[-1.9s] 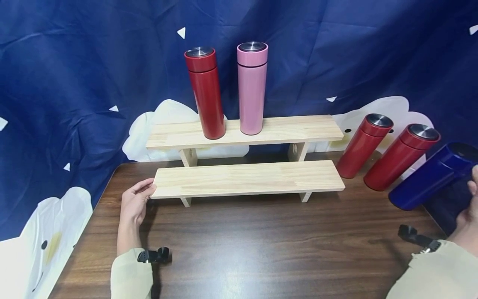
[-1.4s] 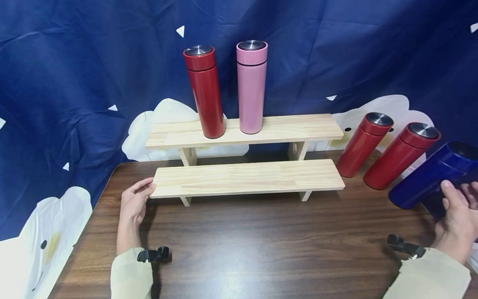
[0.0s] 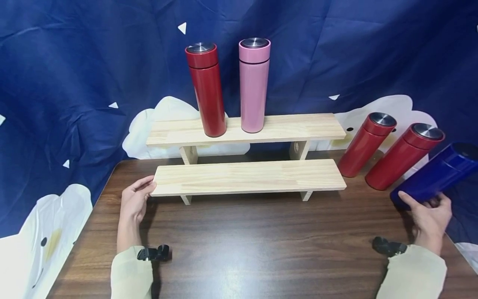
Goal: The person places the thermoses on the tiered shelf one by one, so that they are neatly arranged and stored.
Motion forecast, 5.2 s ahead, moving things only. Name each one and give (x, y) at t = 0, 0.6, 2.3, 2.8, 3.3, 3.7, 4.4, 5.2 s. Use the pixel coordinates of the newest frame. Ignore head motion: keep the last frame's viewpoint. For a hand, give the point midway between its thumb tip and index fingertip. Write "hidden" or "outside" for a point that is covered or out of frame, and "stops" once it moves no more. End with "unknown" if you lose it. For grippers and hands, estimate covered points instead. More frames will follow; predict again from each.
blue thermos: (436, 175) (438, 177) (442, 167) (439, 164) (432, 155) (423, 147) (409, 130) (387, 109)
right hand: (420, 192) (421, 192) (413, 175) (410, 169) (403, 161) (393, 156) (375, 145) (356, 127)

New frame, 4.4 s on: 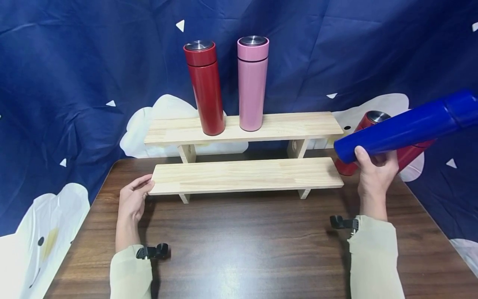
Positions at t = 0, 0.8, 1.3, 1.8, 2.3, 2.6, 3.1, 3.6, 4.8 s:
blue thermos: (406, 128) (384, 107) (366, 90) (344, 84) (328, 79) (322, 80) (314, 81) (309, 81) (306, 82)
right hand: (372, 143) (353, 126) (340, 112) (326, 106) (315, 104) (311, 104) (306, 103) stops

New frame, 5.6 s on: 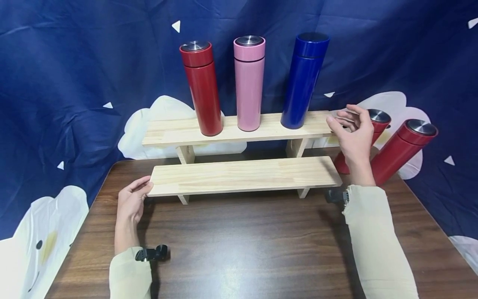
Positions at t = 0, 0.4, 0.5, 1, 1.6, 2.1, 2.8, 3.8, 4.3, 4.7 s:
red thermos: (398, 153) (398, 153) (398, 153) (398, 153) (398, 153) (398, 153) (398, 153) (399, 152) (409, 153) (409, 150)
right hand: (342, 112) (358, 116) (363, 118) (401, 122) (444, 138) (421, 161) (397, 170) (385, 166) (390, 169) unknown

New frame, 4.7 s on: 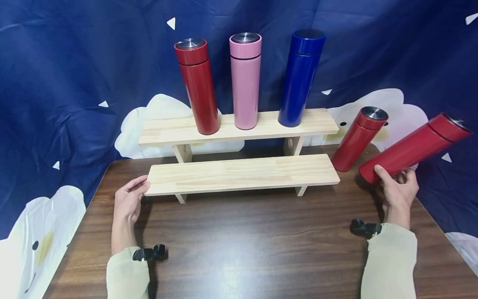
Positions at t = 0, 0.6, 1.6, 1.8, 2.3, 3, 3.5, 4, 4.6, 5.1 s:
red thermos: (405, 148) (407, 143) (392, 135) (386, 132) (372, 129) (341, 129) (320, 129) (305, 129) (282, 133) (266, 135)

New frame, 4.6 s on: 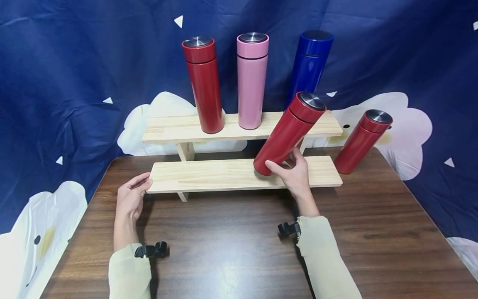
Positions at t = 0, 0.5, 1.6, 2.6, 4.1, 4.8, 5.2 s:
red thermos: (288, 134) (271, 135) (241, 139) (229, 139) stops
right hand: (280, 152) (265, 154) (243, 156) (235, 156) (246, 153) (277, 150) (293, 147)

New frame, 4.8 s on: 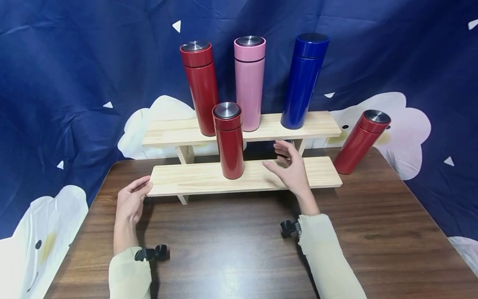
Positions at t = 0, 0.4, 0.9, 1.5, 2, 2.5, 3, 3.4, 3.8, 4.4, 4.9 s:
right hand: (276, 151) (292, 148) (308, 146) (338, 147) (352, 152) (360, 159) (361, 162) (358, 161) (357, 156) stops

